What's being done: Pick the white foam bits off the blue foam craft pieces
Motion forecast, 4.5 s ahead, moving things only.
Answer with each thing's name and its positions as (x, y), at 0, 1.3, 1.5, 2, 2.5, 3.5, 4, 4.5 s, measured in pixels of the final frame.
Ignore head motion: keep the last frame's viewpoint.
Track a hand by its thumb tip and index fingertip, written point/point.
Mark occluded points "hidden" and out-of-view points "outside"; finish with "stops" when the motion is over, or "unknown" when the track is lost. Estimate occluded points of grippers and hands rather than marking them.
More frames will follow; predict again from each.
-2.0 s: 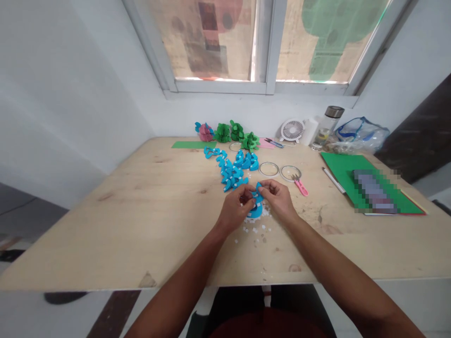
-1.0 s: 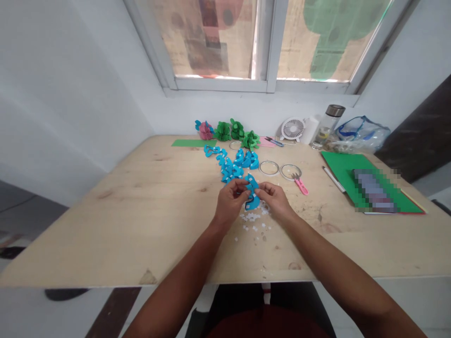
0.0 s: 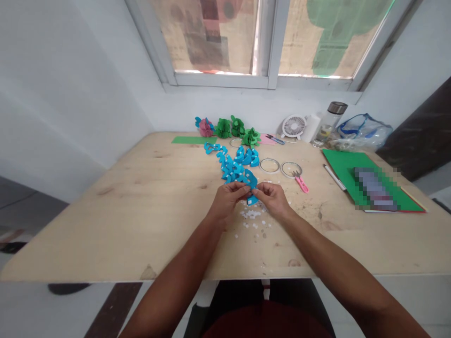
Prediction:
curved blue foam piece: (252, 188) (257, 180) (255, 179) (256, 178) (249, 189) stops
pile of blue foam cutouts: (231, 169) (231, 169) (231, 169) (231, 169) (231, 169) (231, 169) (239, 173) (240, 163)
left hand: (252, 188)/(250, 189) (255, 192)/(253, 185) (254, 190)/(253, 190) (255, 191)/(251, 193) (250, 187)/(247, 190) (249, 184)/(247, 182) (239, 163)/(237, 163) (245, 153)/(247, 154)

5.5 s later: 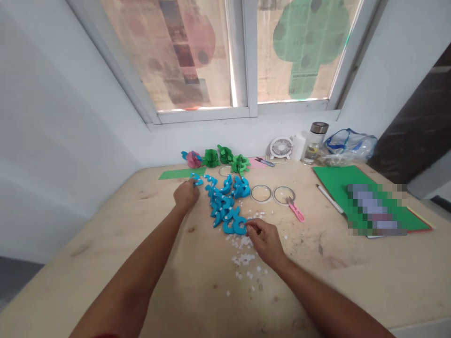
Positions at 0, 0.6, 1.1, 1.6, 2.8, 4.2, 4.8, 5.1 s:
curved blue foam piece: (237, 223) (238, 225) (241, 233) (243, 230) (250, 226) (243, 224) (253, 218) (249, 211)
pile of blue foam cutouts: (221, 206) (221, 206) (224, 221) (224, 237) hidden (210, 237) (195, 251) (195, 251)
looped blue foam cutout: (197, 180) (196, 264) (196, 264) (196, 264) (196, 264) hidden hidden hidden
right hand: (248, 228)/(243, 229) (250, 227)/(245, 227) (251, 228)/(246, 225) (255, 223)/(249, 218) (266, 214)/(262, 210) (253, 221)/(250, 221) (258, 216)/(258, 209) (253, 218)/(252, 213)

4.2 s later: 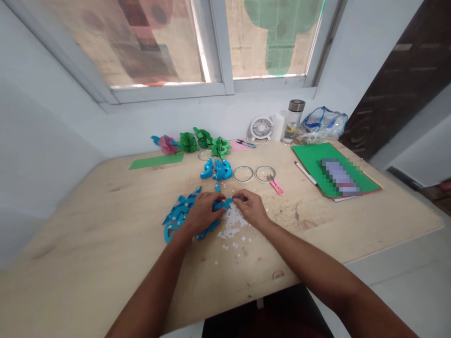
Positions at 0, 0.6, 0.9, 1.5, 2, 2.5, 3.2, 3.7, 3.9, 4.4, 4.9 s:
curved blue foam piece: (225, 203) (234, 196) (230, 190) (233, 196) (234, 206) (237, 203) stops
pile of blue foam cutouts: (187, 214) (175, 223) stops
small curved blue foam piece: (218, 188) (218, 188) (218, 188) (218, 188) (218, 188) (218, 188) (218, 192) (214, 194) (214, 196) (216, 194) (234, 208)
left hand: (223, 210)/(225, 202) (226, 202)/(229, 203) (228, 200)/(229, 202) (236, 205)/(234, 206) (227, 197)/(229, 200) (213, 195)/(215, 196) (213, 201)/(212, 205) (213, 197)/(210, 198) (211, 196)/(211, 198) (213, 193)/(213, 190) (233, 201)/(231, 200)
right hand: (234, 199)/(232, 199) (239, 193)/(239, 188) (234, 196)/(233, 192) (235, 196)/(232, 197) (232, 199)/(230, 203) (234, 196)/(233, 201) stops

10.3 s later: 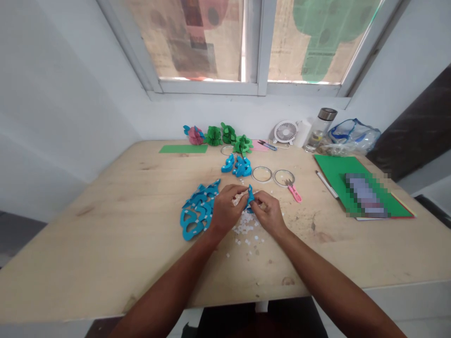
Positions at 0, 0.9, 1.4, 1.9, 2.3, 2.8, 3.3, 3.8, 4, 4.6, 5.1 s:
left hand: (246, 195)/(249, 190) (246, 197)/(250, 198) (243, 197)/(248, 201) (242, 195)/(247, 197) (245, 195)/(245, 200) (243, 195)/(244, 199) (238, 191)/(239, 197) (239, 194)/(242, 193) (244, 194)/(247, 193) (249, 194)/(247, 200) (246, 192)/(245, 198)

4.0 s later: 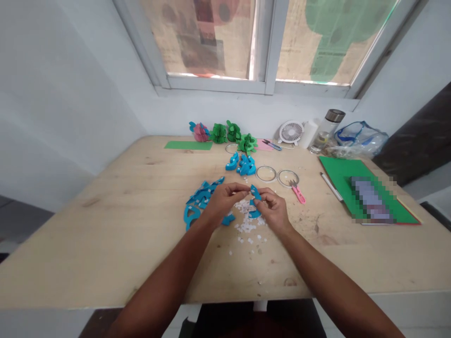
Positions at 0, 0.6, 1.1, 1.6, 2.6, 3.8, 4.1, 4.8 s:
left hand: (249, 193)/(252, 192) (253, 193)/(251, 199) (251, 191)/(250, 197) (253, 192)/(250, 198) (253, 193)/(250, 200) (256, 196)/(254, 191) (259, 201)/(258, 197) (259, 201)/(258, 197)
right hand: (254, 201)/(256, 207) (252, 202)/(254, 209) (251, 204)/(253, 210) (256, 199)/(257, 205) (257, 197)/(256, 200) (261, 194)/(259, 196) stops

